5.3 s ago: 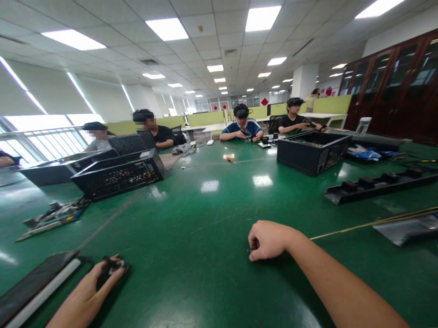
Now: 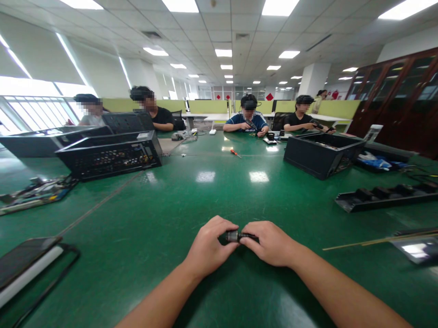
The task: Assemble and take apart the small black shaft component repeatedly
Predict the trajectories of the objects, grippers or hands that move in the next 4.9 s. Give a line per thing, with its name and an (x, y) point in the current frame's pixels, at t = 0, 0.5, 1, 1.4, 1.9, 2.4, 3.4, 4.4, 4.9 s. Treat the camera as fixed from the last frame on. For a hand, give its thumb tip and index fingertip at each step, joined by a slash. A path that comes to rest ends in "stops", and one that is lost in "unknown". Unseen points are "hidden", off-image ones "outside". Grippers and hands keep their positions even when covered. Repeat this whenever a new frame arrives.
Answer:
black shaft with metal collar: (233, 237) (231, 236) (230, 237) (230, 236) (229, 234) (227, 232) (226, 229) (219, 218) (174, 237)
black coil spring: (250, 237) (250, 237) (250, 237) (251, 237) (254, 235) (255, 232) (256, 230) (264, 240) (262, 247)
left hand: (237, 241)/(239, 233) (236, 241)/(239, 232) (235, 242)/(238, 231) (234, 241)/(237, 231) (233, 238)/(235, 228) (231, 237)/(233, 226) (228, 235)/(231, 224) (220, 224)/(221, 211) unknown
right hand: (241, 241)/(244, 245) (242, 241)/(244, 245) (243, 240)/(246, 245) (243, 240)/(246, 243) (245, 239)/(246, 241) (246, 235)/(246, 239) (247, 233)/(248, 237) (258, 248)/(264, 251) (264, 260)/(270, 260)

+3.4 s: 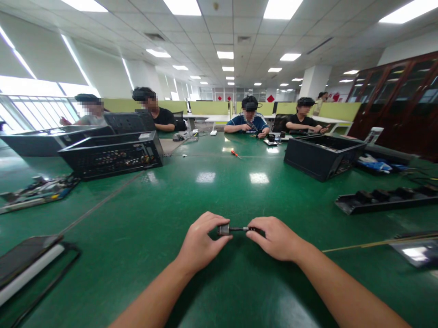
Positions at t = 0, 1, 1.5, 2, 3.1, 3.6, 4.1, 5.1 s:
black shaft with metal collar: (226, 230) (220, 218) (174, 237) (95, 269) (95, 269) hidden hidden (231, 238)
black coil spring: (256, 231) (264, 241) (262, 248) (248, 245) hidden hidden hidden (249, 237)
left hand: (229, 235)/(231, 225) (221, 225)/(221, 212) unknown
right hand: (248, 234)/(248, 237) (258, 249)/(264, 252) (263, 261)/(270, 261) (244, 240)/(252, 260) (237, 241)/(236, 253) (238, 245)/(238, 253) (238, 258)/(234, 247) (240, 243)/(239, 242)

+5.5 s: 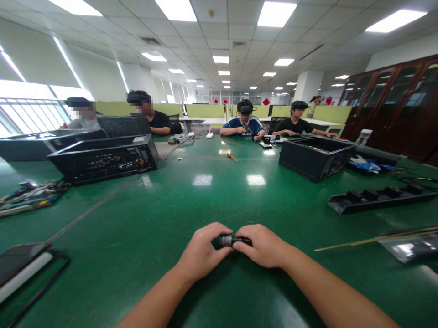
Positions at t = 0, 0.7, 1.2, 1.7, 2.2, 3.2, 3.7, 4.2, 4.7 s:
right hand: (234, 247)/(235, 247) (235, 245)/(234, 247) (235, 246)/(235, 248) (235, 245)/(234, 246) (235, 245)/(234, 246) (236, 244)/(235, 245) (237, 244)/(237, 245) (240, 242)/(240, 243) (241, 241)/(241, 243)

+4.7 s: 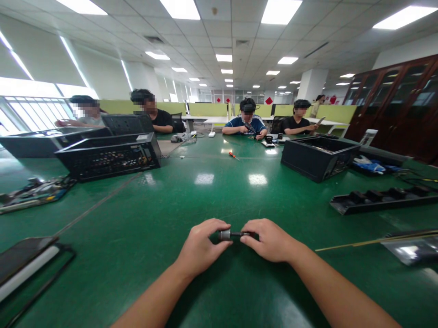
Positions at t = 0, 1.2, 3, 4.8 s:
black shaft with metal collar: (226, 235) (224, 233) (104, 267) hidden
black coil spring: (250, 235) (252, 233) (241, 246) hidden
left hand: (228, 242)/(230, 230) (226, 239)/(228, 227) (193, 255)/(198, 233) unknown
right hand: (242, 239)/(242, 241) (245, 237)/(244, 238) (241, 257)/(233, 250) (245, 276)/(227, 256)

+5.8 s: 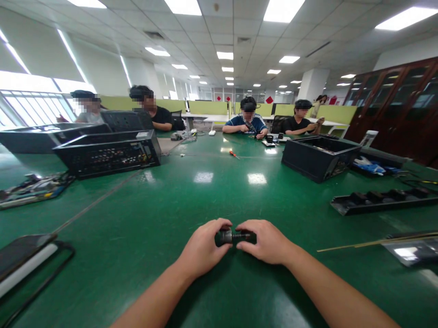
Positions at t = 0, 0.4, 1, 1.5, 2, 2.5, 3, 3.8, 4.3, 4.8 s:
right hand: (238, 248)/(234, 234) (238, 244)/(233, 241) (239, 243)/(236, 242) (239, 243)/(236, 241) (239, 243)/(236, 241) (240, 242)/(238, 242) (241, 241)/(238, 240) (243, 239)/(239, 237) stops

